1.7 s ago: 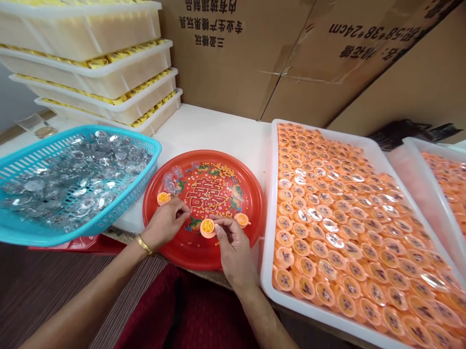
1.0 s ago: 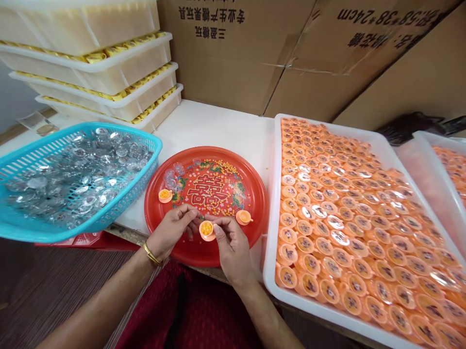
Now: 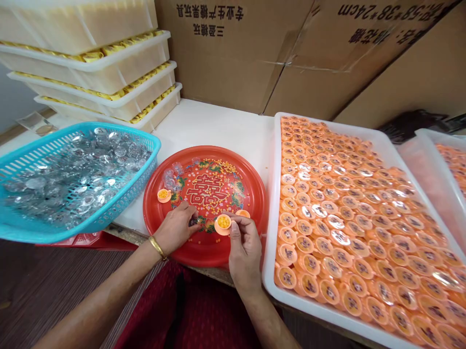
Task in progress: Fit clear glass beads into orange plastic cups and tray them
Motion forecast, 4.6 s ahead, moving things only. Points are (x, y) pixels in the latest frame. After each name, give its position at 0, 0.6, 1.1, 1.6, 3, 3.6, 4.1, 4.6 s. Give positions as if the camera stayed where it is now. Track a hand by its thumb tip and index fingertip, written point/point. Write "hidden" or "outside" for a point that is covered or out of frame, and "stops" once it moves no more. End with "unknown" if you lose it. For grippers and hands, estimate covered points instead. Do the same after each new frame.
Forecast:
orange plastic cup with yellow beads: (224, 224) (217, 226) (216, 226) (216, 227) (214, 225) stops
clear round printed lid: (195, 221) (201, 223) (198, 220) (206, 225) stops
left hand: (200, 223)/(196, 221) (204, 215)/(205, 209) (202, 209)/(205, 209) (212, 221)/(213, 215) (212, 221)/(206, 223) stops
right hand: (234, 222)/(230, 220) (226, 224)/(222, 221) (226, 224)/(222, 222) (226, 224)/(222, 222) (222, 227)/(220, 225) (220, 228)/(217, 225) stops

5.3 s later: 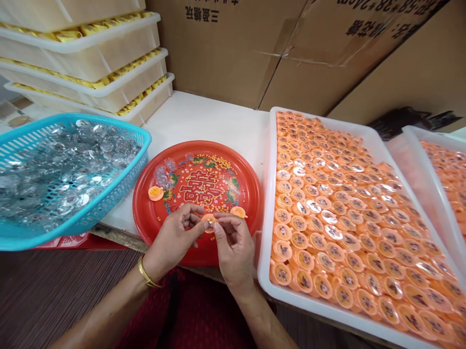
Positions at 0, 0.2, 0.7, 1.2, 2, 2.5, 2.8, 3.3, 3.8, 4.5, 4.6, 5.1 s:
orange plastic cup with yellow beads: (209, 223) (210, 223) (205, 224) (202, 227) (195, 231) (195, 227) (195, 229) (195, 230) (197, 231) (198, 228) (197, 228) (192, 232)
clear round printed lid: (208, 221) (209, 221) (202, 221) hidden hidden (190, 227) hidden hidden hidden (195, 228) (194, 228) (189, 233)
left hand: (212, 221)/(208, 215) (213, 222)/(214, 223) (203, 220)/(207, 225) (199, 222)/(206, 229) (194, 223)/(202, 229) (189, 222)/(198, 212) (189, 222)/(197, 213) (191, 222)/(198, 215) (193, 223)/(204, 217) (197, 235)/(205, 216) (195, 235)/(203, 218) (189, 236)/(200, 220)
right hand: (217, 225)/(218, 221) (218, 225)/(219, 220) (217, 228)/(213, 219) (211, 229)/(207, 224) (210, 231)/(197, 225) (202, 238)/(200, 233) (199, 242)/(191, 237) (200, 245)/(187, 240) (202, 247)/(190, 243) (208, 238)/(204, 236) (207, 239)/(204, 237) (203, 243)/(200, 240)

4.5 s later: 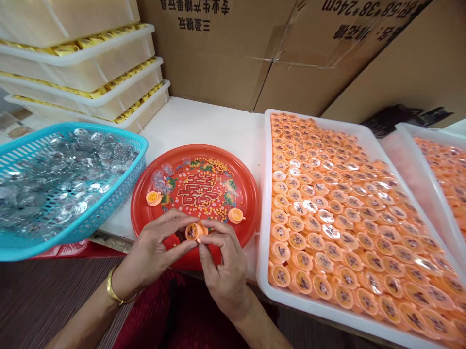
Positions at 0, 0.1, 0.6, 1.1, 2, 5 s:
left hand: (194, 239)/(201, 220) (192, 239)/(200, 222) (186, 240)/(196, 224) (182, 246)/(199, 222) (186, 239)/(208, 234) (156, 200)/(154, 195)
right hand: (205, 242)/(201, 240) (203, 243)/(201, 241) (199, 247)/(196, 244) (202, 242)/(197, 238) (195, 235)/(202, 223) (241, 157)/(236, 153)

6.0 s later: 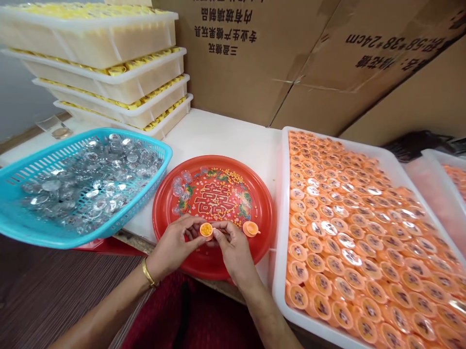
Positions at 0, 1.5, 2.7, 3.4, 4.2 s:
orange plastic cup with yellow beads: (206, 231) (214, 246) (221, 241) stops
clear round printed lid: hidden (201, 236) (209, 232) (218, 239) (217, 237)
left hand: (206, 234)/(208, 225) (203, 224)/(202, 230) (205, 232)/(206, 231) (223, 237)/(224, 238) (217, 231)/(219, 224)
right hand: (213, 227)/(210, 227) (223, 238)/(219, 239) (229, 235)/(226, 236) (224, 236)/(221, 236) (226, 234)/(223, 235)

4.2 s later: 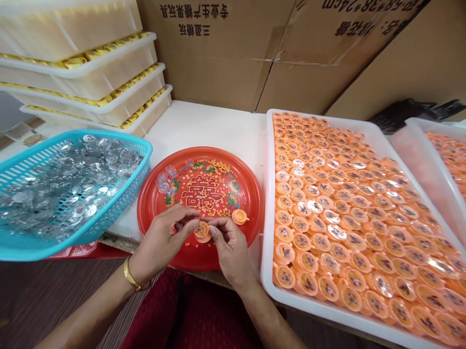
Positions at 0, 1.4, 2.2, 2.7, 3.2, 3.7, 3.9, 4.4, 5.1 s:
orange plastic cup with yellow beads: (202, 232) (203, 228) (206, 225) (209, 223) (206, 222) (205, 231) (205, 231) (206, 224) (205, 224)
left hand: (200, 223)/(203, 216) (207, 233)/(212, 217) (208, 228)/(208, 217) (207, 227)/(211, 217) (204, 228)/(202, 229) (207, 228)/(204, 231) (207, 228)/(204, 229) (209, 227)/(203, 221) (200, 221)/(207, 211)
right hand: (211, 225)/(208, 226) (210, 225)/(212, 223) (210, 229)/(211, 217) (210, 228)/(214, 218) (209, 228)/(206, 221) (209, 227)/(205, 225) (208, 227)/(204, 225) (211, 226)/(211, 217) (217, 228)/(211, 216)

